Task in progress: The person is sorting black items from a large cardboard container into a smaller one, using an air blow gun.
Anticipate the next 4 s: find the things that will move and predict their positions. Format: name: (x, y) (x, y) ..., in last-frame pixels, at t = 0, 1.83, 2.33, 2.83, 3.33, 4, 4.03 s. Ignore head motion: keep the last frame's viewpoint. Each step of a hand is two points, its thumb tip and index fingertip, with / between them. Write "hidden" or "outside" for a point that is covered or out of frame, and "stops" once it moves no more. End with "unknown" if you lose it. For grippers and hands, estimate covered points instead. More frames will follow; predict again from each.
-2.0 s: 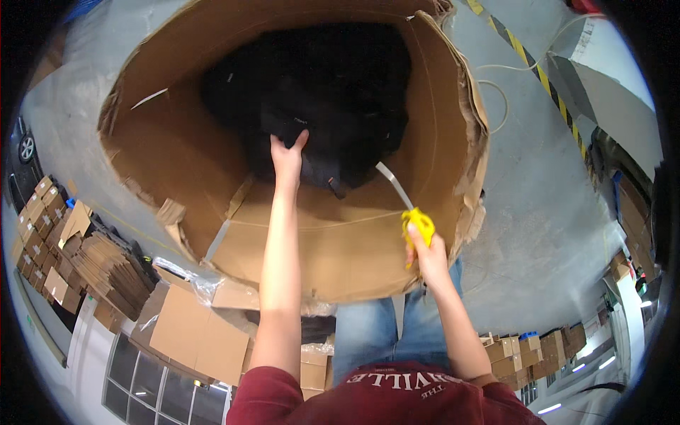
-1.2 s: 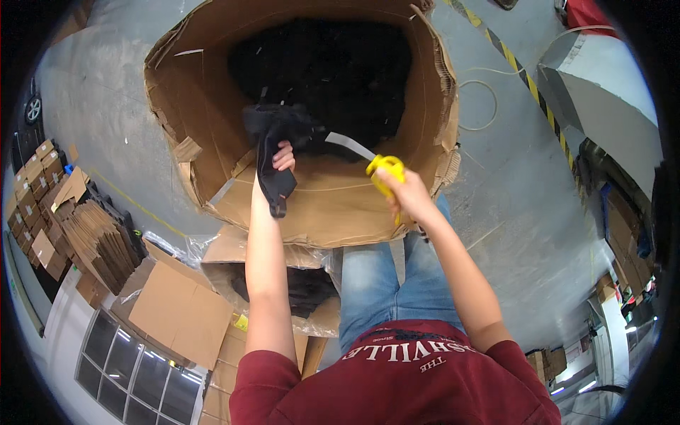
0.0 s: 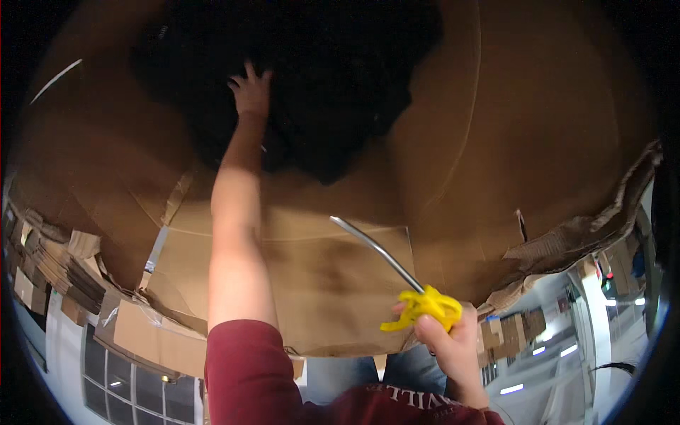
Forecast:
yellow air blow gun: (430, 308) (396, 333) (404, 283) (420, 276) (379, 274) (407, 259) (395, 270)
black fabric pouch: hidden hidden hidden (291, 71) (277, 179) (274, 240) (269, 236)
left hand: (262, 94)/(269, 68) (289, 303)/(293, 288) (205, 300)/(200, 288) (288, 110)/(301, 98) (247, 196)/(220, 180) (249, 230)/(259, 214) (249, 232)/(260, 217)
right hand: (416, 314)/(408, 301) (382, 348)/(404, 340) (394, 296)/(397, 294) (408, 282)/(399, 274) (374, 275)/(378, 280) (382, 288)/(396, 282) (382, 281)/(394, 280)

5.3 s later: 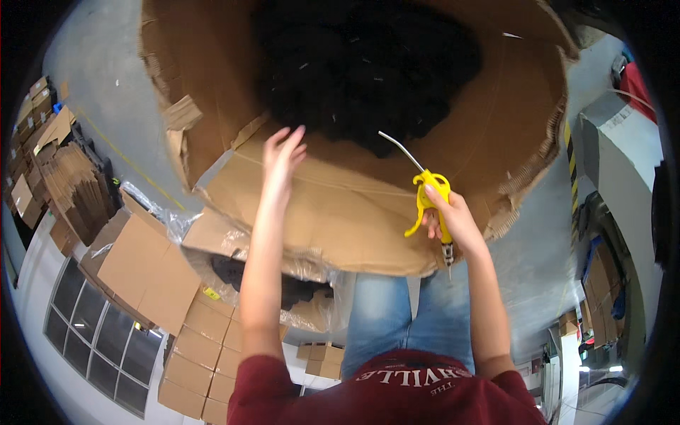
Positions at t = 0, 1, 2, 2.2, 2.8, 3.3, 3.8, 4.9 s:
yellow air blow gun: (432, 188) (402, 175) (428, 174) (441, 166) (441, 181) (435, 183) (440, 187) (420, 208)
black fabric pouch: hidden (300, 126) (231, 309) (271, 297) hidden hidden hidden hidden
bunch of black fabric pouches: hidden hidden hidden hidden hidden (358, 145) (348, 153) (315, 161)
left hand: (298, 133)/(288, 130) (295, 129)/(286, 119) (228, 314)/(239, 322) (230, 234)/(233, 233) (367, 114)/(354, 100) (352, 114)/(340, 115) (324, 137)/(326, 146) (292, 161)/(315, 152)
right hand: (426, 188)/(422, 203) (391, 184)/(399, 184) (424, 173)/(419, 195) (437, 164)/(427, 185) (435, 181)/(428, 187) (427, 179)/(433, 192) (424, 199)/(433, 207) (414, 207)/(415, 212)

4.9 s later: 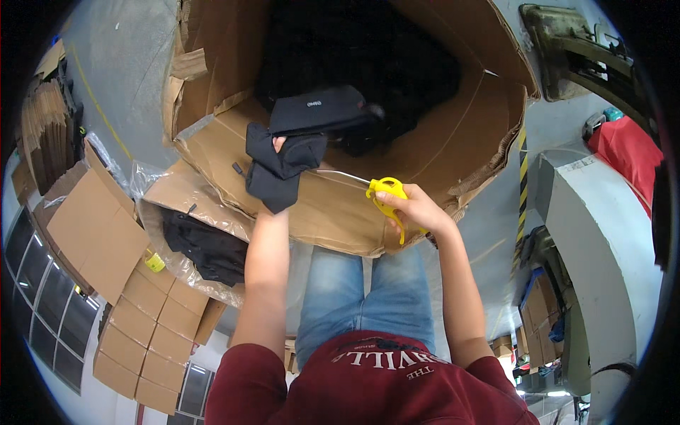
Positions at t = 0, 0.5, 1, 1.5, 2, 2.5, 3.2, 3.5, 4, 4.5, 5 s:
yellow air blow gun: (386, 192) (402, 177) (405, 178) (425, 185) (422, 178) (408, 177) (402, 181) (377, 190) (375, 183) (362, 189) (386, 185)
bunch of black fabric pouches: (300, 138) (286, 163) (300, 127) (175, 269) (215, 251) hidden hidden hidden hidden hidden hidden
black fabric pouch: hidden hidden hidden hidden hidden hidden (340, 79) (326, 106) (299, 140) (189, 217) hidden
left hand: (280, 133)/(301, 131) (296, 130)/(315, 129) (313, 151)/(313, 144) (175, 291)/(177, 289) (213, 264)/(204, 272) (353, 115)/(347, 93) (336, 91)/(342, 74) (322, 101)/(318, 99) (294, 125)/(296, 117) (199, 214)/(191, 205) (286, 133)/(275, 121)
right hand: (381, 189)/(380, 196) (392, 178)/(391, 191) (393, 184)/(394, 196) (424, 182)/(414, 195) (421, 174)/(409, 185) (414, 176)/(387, 186) (401, 183)/(383, 187) (381, 187)/(375, 198) (373, 184)/(370, 197) (360, 190)/(354, 203) (384, 186)/(375, 199)

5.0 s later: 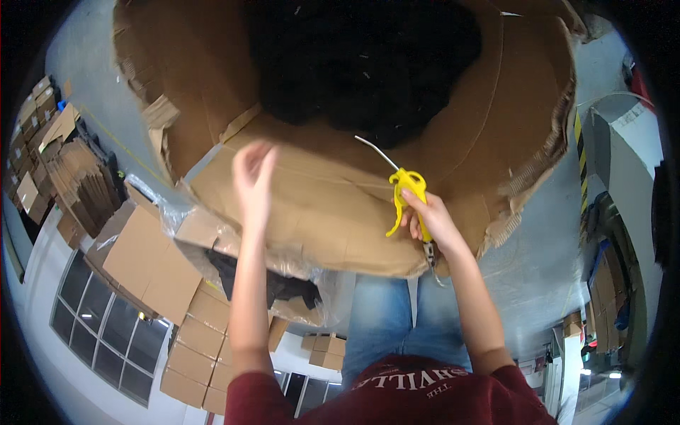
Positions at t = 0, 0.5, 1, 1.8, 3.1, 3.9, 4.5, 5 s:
yellow air blow gun: (409, 187) (427, 189) (392, 205) (395, 198) (399, 198) (385, 211) stops
black fabric pouch: hidden (289, 75) (283, 138) (204, 319) hidden hidden hidden hidden
bunch of black fabric pouches: hidden hidden hidden hidden (309, 129) (288, 147) (279, 174) (281, 145)
left hand: (273, 155)/(260, 144) (308, 76)/(296, 71) (260, 132)/(272, 128) (184, 317)/(173, 310) (317, 137)/(292, 108) (251, 134)/(269, 129) (249, 160)/(258, 151) (268, 170)/(264, 139)
right hand: (406, 190)/(400, 205) (421, 193)/(411, 198) (395, 200)/(395, 213) (392, 202)/(389, 216) (399, 196)/(396, 207) (381, 217)/(382, 228) (389, 213)/(391, 227) (386, 218)/(386, 231)

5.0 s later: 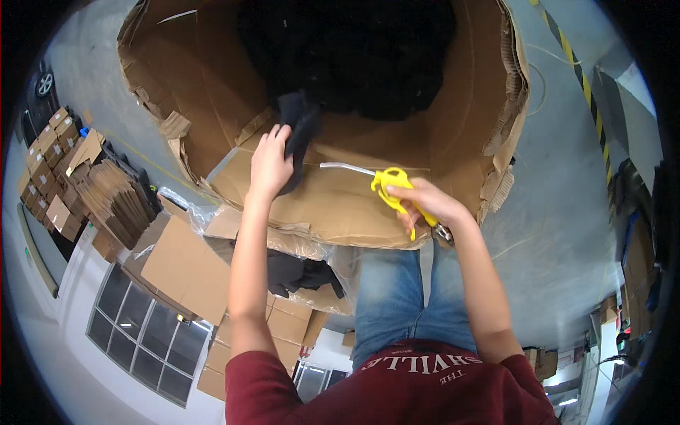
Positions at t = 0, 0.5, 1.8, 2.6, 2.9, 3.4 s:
yellow air blow gun: (392, 184) (395, 180) (420, 156) (389, 160) (409, 177) (416, 159)
bunch of black fabric pouches: (296, 133) (267, 282) hidden hidden hidden hidden
black fabric pouch: hidden hidden (329, 88) (287, 169) (245, 289) hidden
left hand: (287, 155)/(282, 128) (254, 298)/(244, 307) (336, 94)/(319, 81) (296, 161)/(308, 164) (254, 280)/(264, 274) (342, 130)/(333, 122)
right hand: (389, 189)/(393, 203) (392, 181)/(395, 199) (413, 160)/(412, 167) (380, 181)/(391, 185) (401, 187)/(414, 192) (409, 157)/(406, 168)

